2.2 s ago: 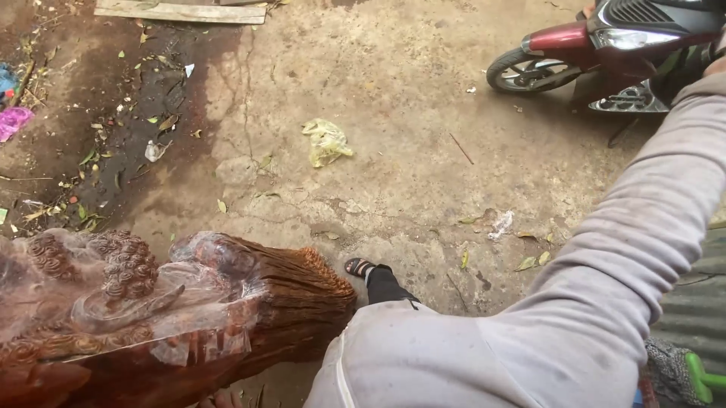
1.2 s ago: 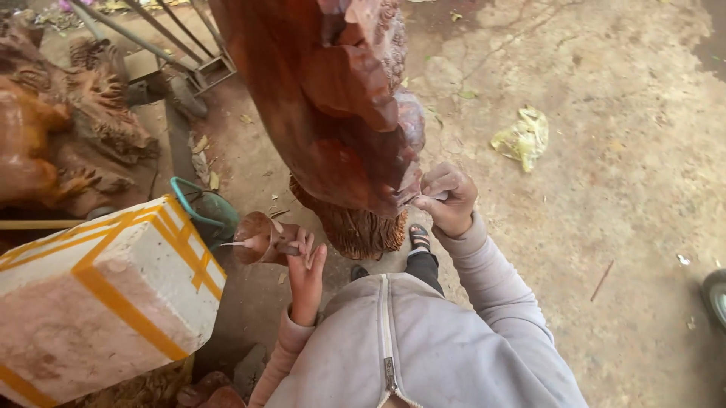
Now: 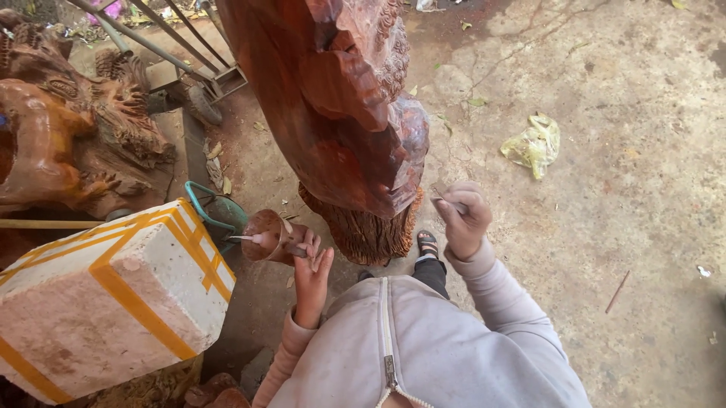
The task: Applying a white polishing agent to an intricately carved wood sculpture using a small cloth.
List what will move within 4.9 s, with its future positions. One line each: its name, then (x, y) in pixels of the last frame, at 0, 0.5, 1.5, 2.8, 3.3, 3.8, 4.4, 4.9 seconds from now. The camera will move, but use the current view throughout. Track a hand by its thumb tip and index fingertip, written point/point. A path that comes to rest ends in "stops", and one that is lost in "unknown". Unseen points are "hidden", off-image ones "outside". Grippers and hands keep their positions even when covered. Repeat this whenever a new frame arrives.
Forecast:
brown mug containing a small white squeeze bottle: (267, 237) (278, 264) (456, 325) (480, 89) (487, 47) (487, 19) (481, 21) (477, 25)
small folded piece of sanding cloth: (440, 197) (422, 195) (483, 279) (521, 93) (526, 71) (501, 98) (503, 97) (496, 98)
left hand: (330, 250)/(313, 258) (338, 251)/(327, 265) (486, 289)/(503, 306) (518, 95)/(510, 90) (524, 66)/(521, 70) (499, 96)/(473, 99) (497, 95)/(487, 86) (508, 93)/(490, 91)
right hand: (438, 198)/(446, 197) (426, 201)/(429, 207) (482, 282)/(480, 279) (506, 44)/(459, 80) (513, 7)/(468, 39) outside/(466, 16) (497, 2)/(467, 9) (492, 7)/(463, 15)

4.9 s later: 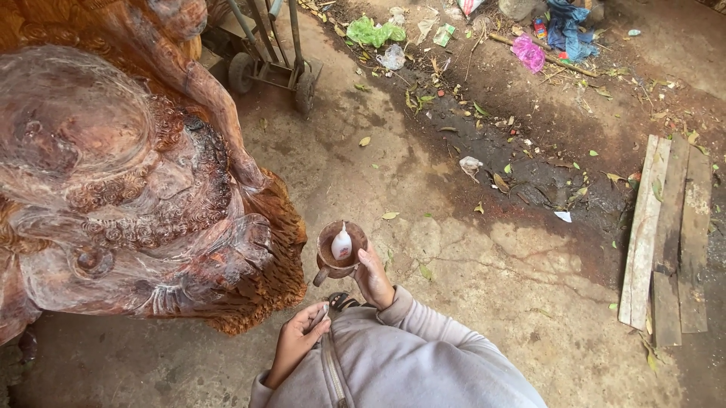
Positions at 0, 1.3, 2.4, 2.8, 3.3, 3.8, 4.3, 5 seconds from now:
brown mug containing a small white squeeze bottle: (341, 249) (345, 248) (310, 246) (313, 250) (310, 251) (291, 263) (272, 277) (265, 280)
small folded piece of sanding cloth: (319, 316) (317, 311) (211, 316) (103, 300) (128, 289) (142, 302) (145, 310) (141, 300)
left hand: (329, 323)/(326, 304) (325, 316)/(322, 307) (205, 314)/(205, 310) (97, 295)/(96, 301) (134, 282)/(124, 296) (141, 293)/(136, 306) (135, 303)/(137, 312) (138, 294)/(135, 309)
right hand: (357, 250)/(349, 228) (360, 250)/(351, 229) (323, 231)/(303, 227) (325, 235)/(303, 233) (322, 239)/(303, 236) (302, 254)/(281, 258) (279, 271)/(262, 270) (271, 273)/(254, 268)

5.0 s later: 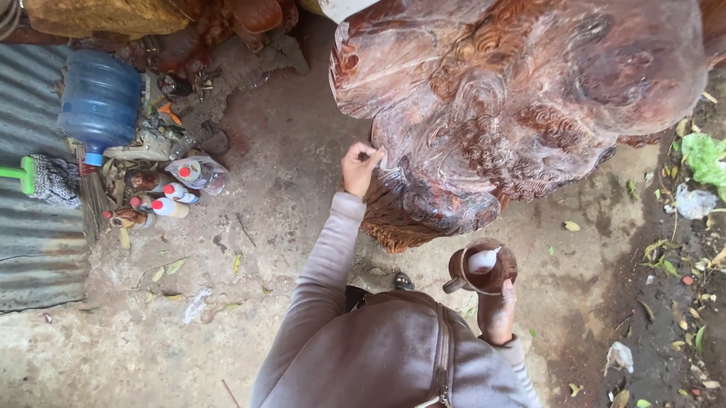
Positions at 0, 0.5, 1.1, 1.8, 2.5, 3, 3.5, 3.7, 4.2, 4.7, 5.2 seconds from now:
brown mug containing a small white squeeze bottle: (484, 267) (494, 274) (507, 284) (518, 302) (531, 295) (519, 288) (512, 286) (506, 285) (506, 285) (507, 283) (513, 287)
small folded piece of sanding cloth: (380, 158) (415, 105) (420, 80) (370, 39) outside outside (380, 35) outside (384, 23) (389, 29) (385, 29)
left hand: (382, 152)/(372, 158) (411, 112)/(409, 102) (405, 86)/(423, 76) (371, 47)/(357, 38) outside outside/(371, 3) (377, 22)/(356, 49) outside/(374, 6) (385, 22)/(366, 33) (392, 30)/(355, 46) (374, 37)/(386, 24)
right hand: (507, 279)/(479, 245) (519, 287)/(507, 253) (533, 300)/(517, 260) (548, 318)/(504, 276) (553, 311)/(524, 270) (545, 303)/(528, 262) (535, 300)/(521, 263) (529, 299)/(519, 264) (530, 298)/(520, 260) (533, 296)/(519, 261) (538, 302)/(500, 260)

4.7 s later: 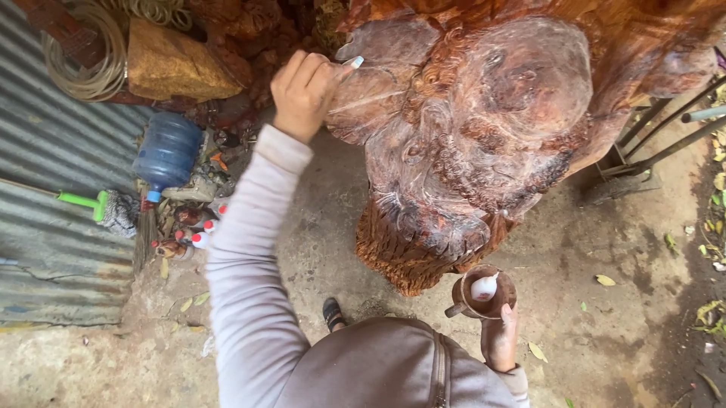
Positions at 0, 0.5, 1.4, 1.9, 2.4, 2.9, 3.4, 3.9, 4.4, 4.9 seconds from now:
brown mug containing a small white squeeze bottle: (484, 292) (474, 282) (469, 282) (447, 281) (419, 303) (414, 301) (416, 362) (423, 371) (493, 329) (515, 296)
small folded piece of sanding cloth: (351, 66) (350, 67) (348, 178) (347, 223) (389, 285) (403, 300) (417, 316) (432, 332) (531, 240) (651, 66)
left hand: (353, 66)/(328, 77) (345, 73)/(349, 62) (366, 63)/(368, 63) (343, 220)/(355, 221) (403, 326)/(396, 292) (414, 335)/(404, 336) (389, 358)/(382, 364) (395, 364)/(387, 370) (466, 324)/(456, 335) (490, 305)/(497, 313)
right hand: (505, 302)/(497, 274) (492, 291)/(466, 261) (490, 290)/(480, 260) (464, 281)/(451, 248) (439, 299)/(420, 268) (429, 303)/(424, 271) (395, 328)/(392, 337) (420, 333)/(418, 325) (544, 246)/(541, 245) (620, 91)/(660, 55)

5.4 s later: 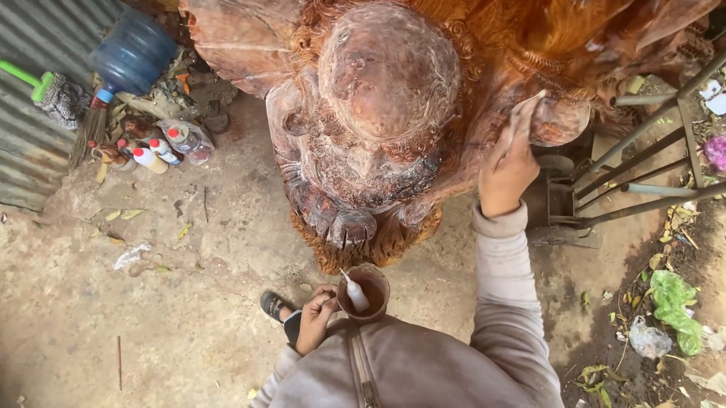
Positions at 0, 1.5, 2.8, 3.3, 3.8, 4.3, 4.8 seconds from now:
brown mug containing a small white squeeze bottle: (363, 292) (350, 291) (353, 292) (354, 282) (347, 288) (351, 294) (360, 291)
small folded piece of sanding cloth: (525, 113) (511, 107) (530, 131) (523, 136) (516, 140) (509, 145) (505, 159)
left hand: (336, 297)/(339, 309) (325, 293)/(324, 307) (325, 297)/(329, 298) (331, 287)/(332, 292) (322, 293)/(325, 298) (324, 298)/(324, 310) (334, 294)/(332, 307)
right hand: (512, 130)/(532, 107) (513, 127)/(520, 95) (524, 140)/(524, 139) unknown

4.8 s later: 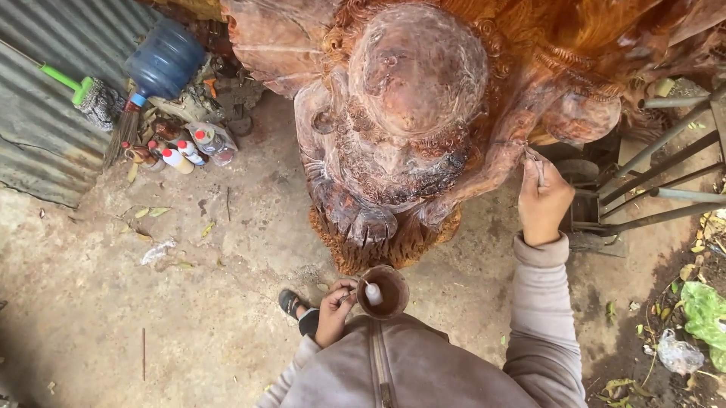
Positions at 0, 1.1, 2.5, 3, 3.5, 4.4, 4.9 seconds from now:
brown mug containing a small white squeeze bottle: (382, 292) (377, 297) (381, 298) (385, 293) (376, 288) (376, 262) (414, 240)
small folded piece of sanding cloth: (534, 162) (488, 152) (492, 78) hidden hidden outside outside
left hand: (356, 294)/(354, 307) (350, 301)/(350, 313) (354, 300)/(349, 316) (360, 295)/(359, 304) (351, 293)/(355, 297) (350, 262)/(354, 271) (391, 252)/(392, 266)
right hand: (533, 160)/(532, 148) (491, 159)/(485, 155) (501, 97)/(489, 76) unknown

